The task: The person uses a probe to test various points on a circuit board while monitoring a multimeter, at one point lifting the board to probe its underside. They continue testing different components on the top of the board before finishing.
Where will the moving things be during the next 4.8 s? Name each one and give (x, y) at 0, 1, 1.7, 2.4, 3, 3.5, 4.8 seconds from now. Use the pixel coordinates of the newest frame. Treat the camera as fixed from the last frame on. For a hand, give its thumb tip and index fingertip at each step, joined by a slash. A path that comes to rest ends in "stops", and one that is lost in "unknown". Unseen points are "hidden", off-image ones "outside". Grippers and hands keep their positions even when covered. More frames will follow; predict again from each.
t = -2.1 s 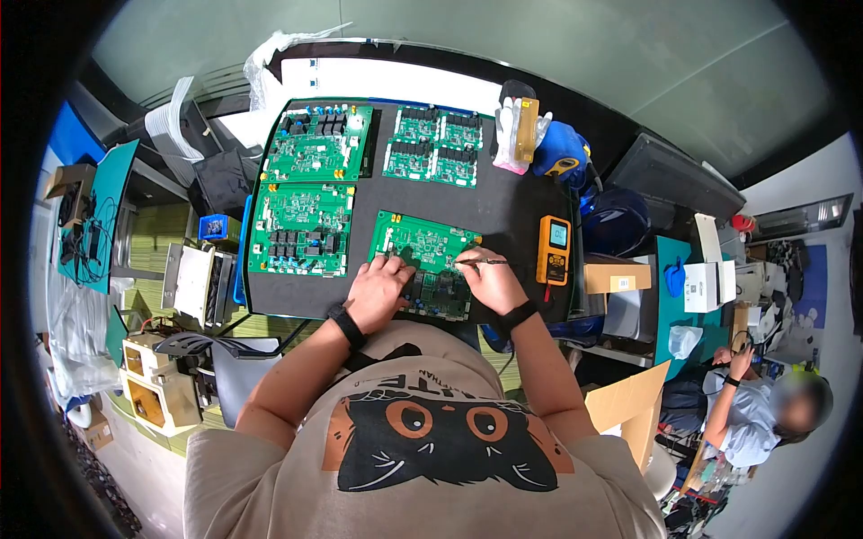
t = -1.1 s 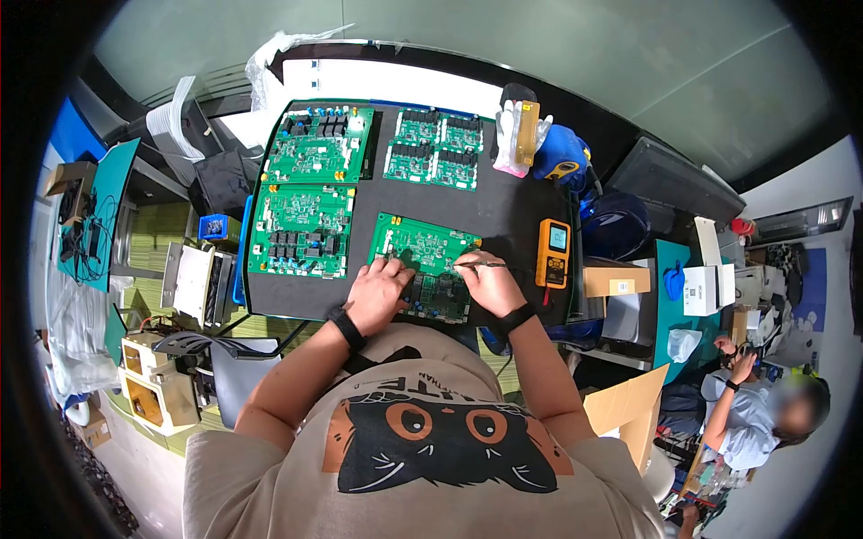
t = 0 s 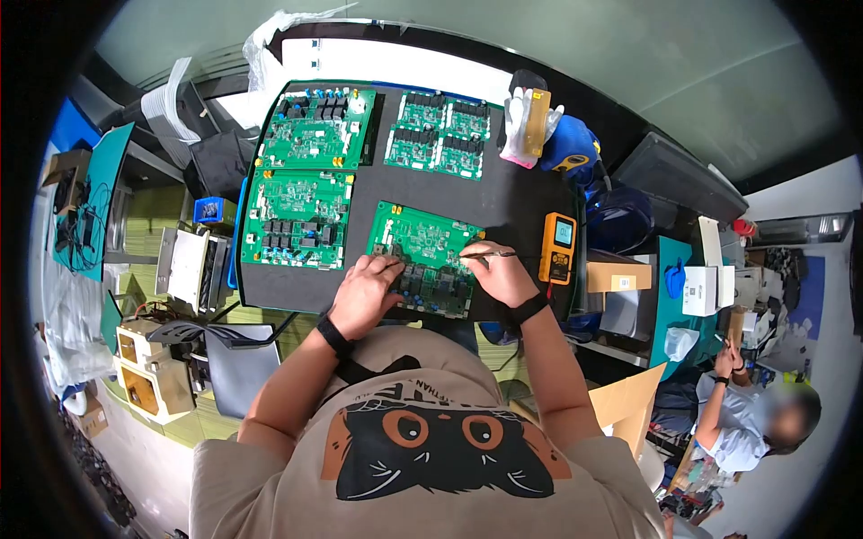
left hand: (396, 301)/(402, 264) (395, 298)/(404, 262) (396, 298)/(402, 262) (388, 300)/(395, 259) (349, 294)/(348, 276) (351, 297)/(348, 281) (395, 300)/(401, 266)

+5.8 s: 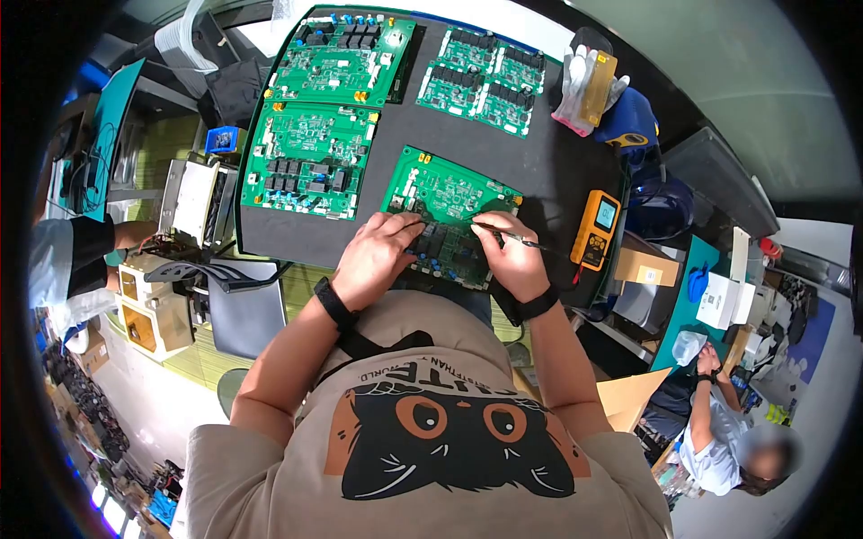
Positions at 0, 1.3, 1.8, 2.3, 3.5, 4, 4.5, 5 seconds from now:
thin metal probe tool: (510, 236) (508, 234) (503, 234) (499, 219) (499, 222) (498, 219) (499, 220) (490, 217)

